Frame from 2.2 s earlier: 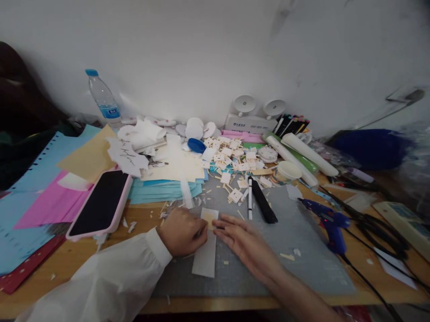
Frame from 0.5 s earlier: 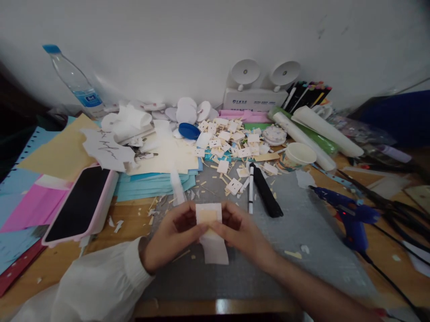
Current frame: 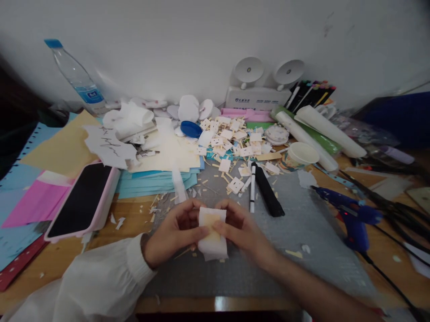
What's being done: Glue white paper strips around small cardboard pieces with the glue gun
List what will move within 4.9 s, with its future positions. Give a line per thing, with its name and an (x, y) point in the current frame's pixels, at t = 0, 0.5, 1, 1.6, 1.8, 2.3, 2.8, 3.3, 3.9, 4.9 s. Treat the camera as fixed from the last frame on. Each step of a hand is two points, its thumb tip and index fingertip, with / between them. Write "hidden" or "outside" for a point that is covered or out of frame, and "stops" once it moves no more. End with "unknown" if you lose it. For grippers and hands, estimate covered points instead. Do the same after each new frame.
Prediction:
white paper strip with cardboard piece: (213, 233) (212, 236) (212, 241) (214, 256) (211, 250) (202, 247) (197, 239) (197, 237) (223, 234) (214, 232)
left hand: (212, 230)/(207, 216) (212, 226)/(209, 213) (210, 232)/(207, 219) (211, 245)/(200, 226) (207, 236)/(200, 217) (211, 223)/(206, 225) (205, 221)/(203, 224) (205, 217)/(202, 219) (210, 227)/(208, 225) (196, 213)/(203, 199)
right hand: (214, 226)/(218, 217) (215, 225)/(217, 214) (214, 229)/(217, 220) (215, 239)/(226, 230) (214, 238)/(229, 228) (211, 225)/(217, 227) (207, 228)/(212, 232) (210, 224)/(213, 227) (217, 214)/(221, 218) unknown

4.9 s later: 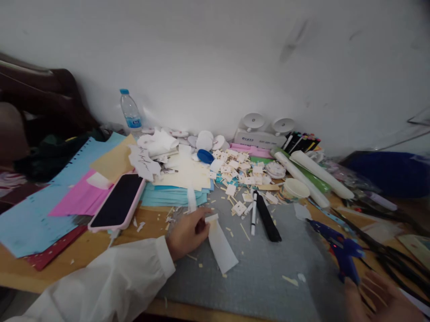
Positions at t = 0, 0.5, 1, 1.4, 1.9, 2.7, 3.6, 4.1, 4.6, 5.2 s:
white paper strip with cardboard piece: (221, 244) (221, 252) (222, 249) (223, 248) (223, 249) (223, 249) (223, 248) (221, 249) (218, 253) (215, 259)
blue hot glue gun: (341, 248) (332, 229) (321, 209) (258, 217) (246, 219) (247, 222) (267, 223) (335, 246) (327, 246) (327, 246)
left hand: (207, 225)/(213, 214) (208, 224)/(212, 222) (209, 226)/(214, 224) (210, 234)/(215, 232) (210, 236)/(217, 232) (209, 237)/(215, 232) (211, 235)/(216, 232) (210, 228)/(211, 224) (220, 229)/(215, 231) (221, 239)/(216, 240)

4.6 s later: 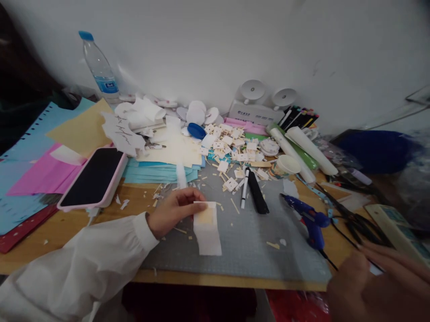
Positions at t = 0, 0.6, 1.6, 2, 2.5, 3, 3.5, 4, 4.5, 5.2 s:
white paper strip with cardboard piece: (206, 228) (203, 234) (215, 229) (214, 227) (215, 226) (214, 224) (209, 221) (211, 233) (212, 238) (211, 222)
left hand: (209, 205)/(203, 207) (209, 214)/(204, 215) (214, 215)/(206, 215) (210, 208)/(203, 208) (206, 198)/(200, 199) (207, 199)/(201, 200) (208, 202)/(200, 203) (209, 206)/(203, 208) (209, 211)/(205, 220) (210, 208)/(206, 208)

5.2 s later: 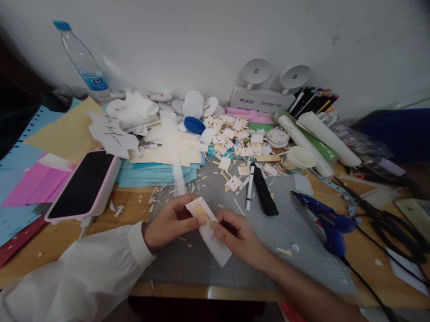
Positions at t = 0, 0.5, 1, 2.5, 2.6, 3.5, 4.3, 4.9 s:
white paper strip with cardboard piece: (210, 233) (191, 251) (199, 230) (212, 219) (212, 220) (204, 206) stops
blue hot glue gun: (331, 222) (331, 222) (331, 222) (331, 222) (326, 218) (284, 182) (251, 206) (249, 206)
left hand: (208, 218)/(204, 216) (211, 227)/(204, 225) (215, 235)/(214, 226) (209, 230)/(216, 225) (206, 224)/(213, 225) (201, 240)/(212, 230) stops
right hand: (210, 226)/(219, 236) (219, 227)/(220, 211) (220, 216)/(223, 204) unknown

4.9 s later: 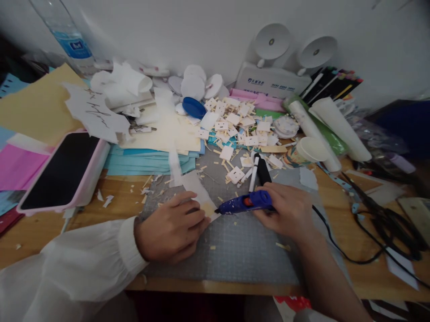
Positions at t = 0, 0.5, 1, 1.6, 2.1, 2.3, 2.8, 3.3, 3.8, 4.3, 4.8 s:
white paper strip with cardboard piece: (200, 197) (200, 197) (200, 196) (199, 199) (201, 207) (203, 211) (201, 211) (202, 209) (196, 232) (195, 229) (191, 234)
blue hot glue gun: (251, 201) (248, 200) (243, 196) (333, 174) (331, 218) stops
left hand: (200, 235)/(212, 224) (200, 236)/(213, 223) (200, 235)/(213, 223) (193, 217)/(207, 215) (191, 206)/(205, 195) (193, 206)/(199, 205) (196, 203)/(197, 203) (198, 199)/(194, 202) (212, 231)/(209, 214) (211, 231)/(210, 227) (206, 240)/(207, 241)
right hand: (255, 202)/(253, 196) (252, 198)/(252, 194) (248, 195)/(248, 190) (314, 183)/(325, 169) (321, 225)/(335, 217) (346, 237)/(374, 223) (264, 206)/(262, 197) (234, 219)/(232, 192) (220, 214)/(227, 199) (215, 222)/(222, 207) (215, 248)/(212, 218)

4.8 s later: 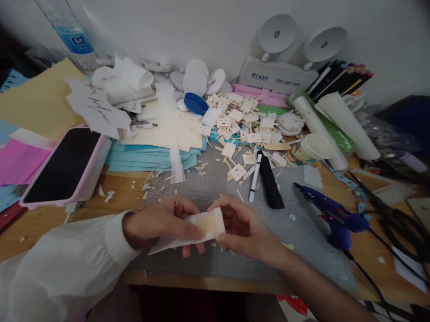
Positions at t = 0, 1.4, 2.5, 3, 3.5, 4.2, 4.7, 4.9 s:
white paper strip with cardboard piece: (191, 230) (193, 236) (175, 273) (168, 271) (177, 269) (198, 252) (211, 266) (213, 266)
left hand: (207, 237)/(207, 238) (202, 230)/(200, 221) (207, 240)/(203, 246) (204, 243)/(196, 245) (204, 244)/(197, 245) (189, 184)/(188, 188) (195, 193)/(193, 197) (194, 206)/(191, 209)
right hand: (215, 244)/(212, 215) (231, 259)/(226, 224) (223, 281)/(215, 243) (217, 276)/(214, 240) (229, 253)/(222, 229) (236, 217)/(241, 235) (250, 222)/(253, 243) (249, 223)/(254, 244)

